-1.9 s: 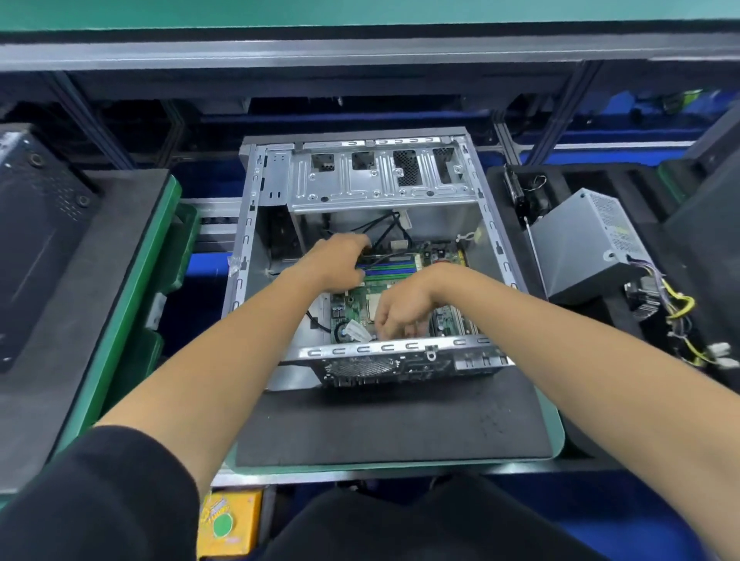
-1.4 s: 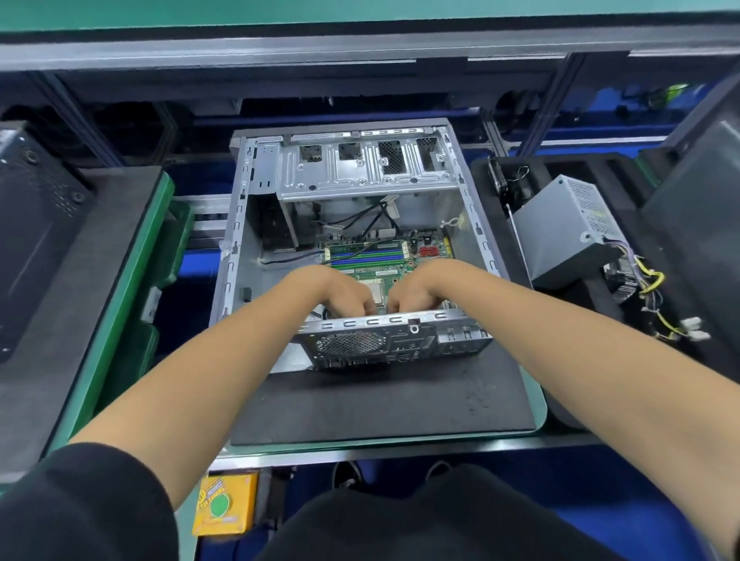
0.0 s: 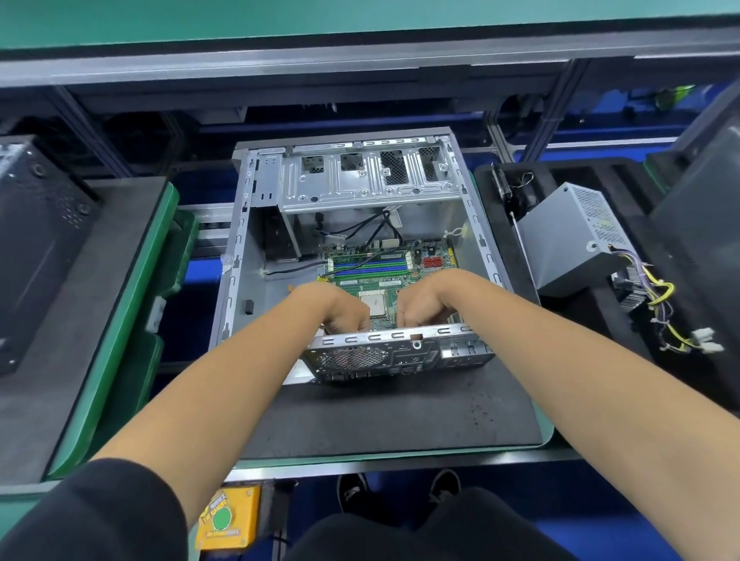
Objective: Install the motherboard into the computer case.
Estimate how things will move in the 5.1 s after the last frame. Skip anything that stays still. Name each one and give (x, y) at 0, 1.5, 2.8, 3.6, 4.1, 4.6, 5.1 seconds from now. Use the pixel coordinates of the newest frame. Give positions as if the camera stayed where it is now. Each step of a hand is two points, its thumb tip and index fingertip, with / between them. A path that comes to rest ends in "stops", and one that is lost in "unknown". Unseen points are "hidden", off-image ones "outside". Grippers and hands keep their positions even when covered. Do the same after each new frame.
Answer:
green motherboard: (385, 296) (400, 301) stops
black cable with yellow connector: (372, 235) (355, 223) (410, 237) (436, 228) (450, 234) (449, 228) (446, 224)
left hand: (351, 345)/(350, 350) (332, 233)/(326, 245) (404, 273)/(392, 277) (439, 268)/(436, 254) (460, 252)/(448, 243) (459, 262)/(446, 251) (458, 258)/(443, 248)
right hand: (409, 334)/(408, 331) (404, 263)/(399, 263) (417, 177)/(420, 185) (441, 179)/(444, 183) stops

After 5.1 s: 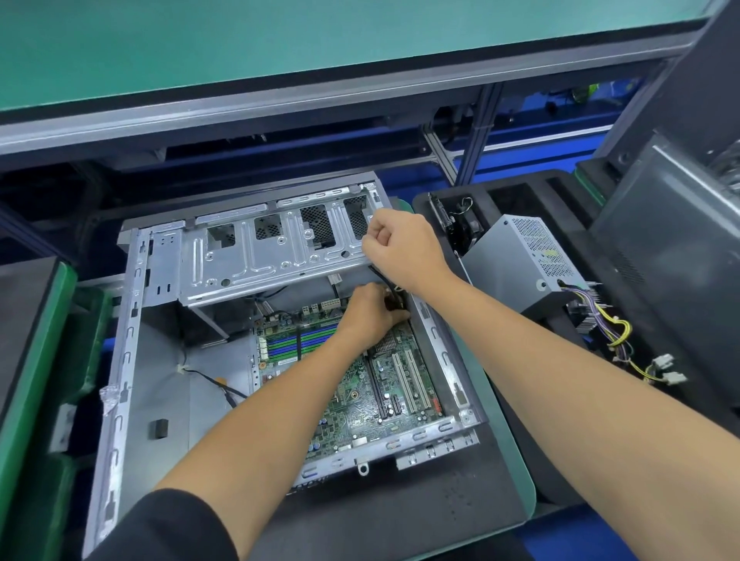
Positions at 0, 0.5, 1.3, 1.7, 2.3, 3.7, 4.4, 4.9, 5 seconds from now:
black cable with yellow connector: (386, 283) (387, 284) (387, 283) (389, 283) (389, 284) (384, 282) (396, 304) stops
long black cable with white label: hidden hidden hidden hidden hidden hidden (270, 439) (312, 402) (311, 398)
left hand: (406, 314)/(390, 305) (407, 312)/(389, 301) (406, 316)/(389, 302) (407, 316)/(389, 304) (405, 313)/(390, 299) (405, 313)/(392, 308) (314, 338)/(288, 352) (325, 388)/(345, 402) (303, 396)/(320, 414)

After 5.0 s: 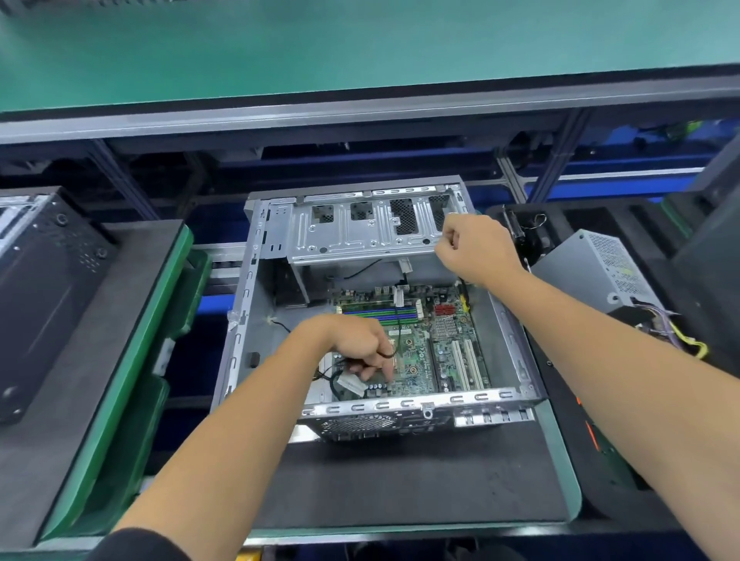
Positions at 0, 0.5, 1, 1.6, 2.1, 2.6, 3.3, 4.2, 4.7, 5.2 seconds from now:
long black cable with white label: (382, 356) (339, 365) (370, 357) (380, 356) (388, 353) (391, 353) (406, 376) (415, 394) stops
left hand: (372, 356)/(384, 375) (349, 352)/(364, 372) (393, 290)/(372, 279) (410, 287)/(421, 296) (444, 293)/(440, 310) (419, 291)/(430, 297) (446, 317)/(442, 321) (473, 341)/(473, 343) (468, 341)/(469, 337) (472, 329)/(469, 335)

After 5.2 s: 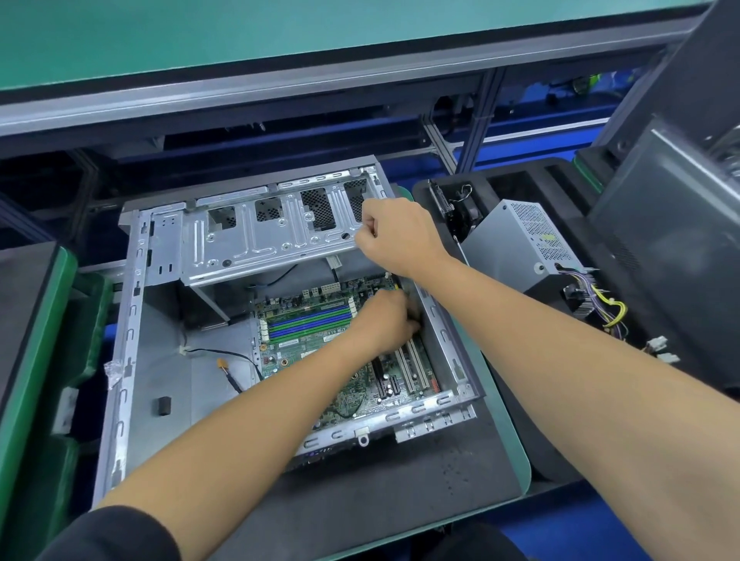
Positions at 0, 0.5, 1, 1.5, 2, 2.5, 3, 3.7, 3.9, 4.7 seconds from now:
left hand: (408, 322)/(405, 331) (412, 332)/(413, 320) (419, 336)/(415, 325) (415, 334)/(413, 323) (414, 334)/(414, 310) (410, 335)/(413, 314) (411, 338)/(411, 325) (421, 335)/(415, 323) (413, 334)/(404, 332) (416, 338)/(407, 336)

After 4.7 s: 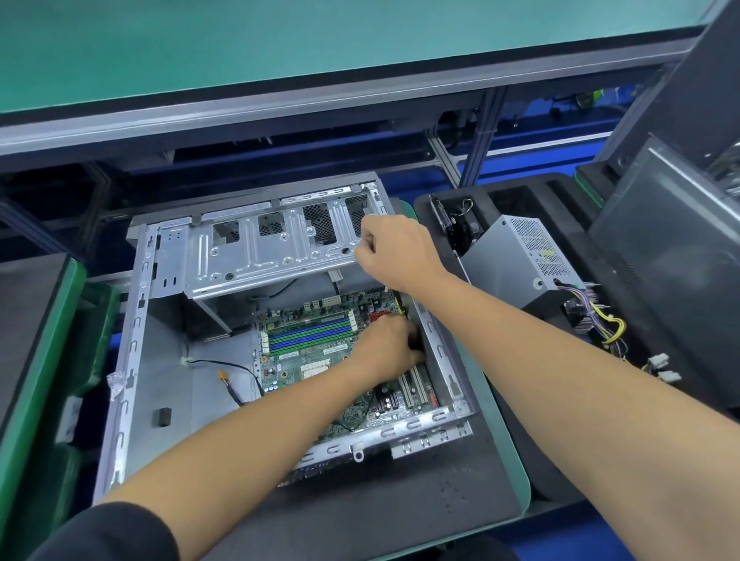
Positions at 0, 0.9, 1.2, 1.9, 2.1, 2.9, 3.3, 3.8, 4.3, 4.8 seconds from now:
long black cable with white label: (369, 407) (370, 404) (369, 396) (371, 396) (370, 396) (366, 408) (362, 407) (346, 372) (349, 363) (345, 354)
left hand: (416, 352)/(406, 350) (422, 346)/(405, 343) (367, 292)/(369, 289) (385, 301)/(385, 294) (375, 307)/(380, 303) (416, 351)/(405, 346) (415, 341)/(401, 342) (376, 284)/(369, 282) (387, 287)/(376, 286) (384, 283)/(378, 291)

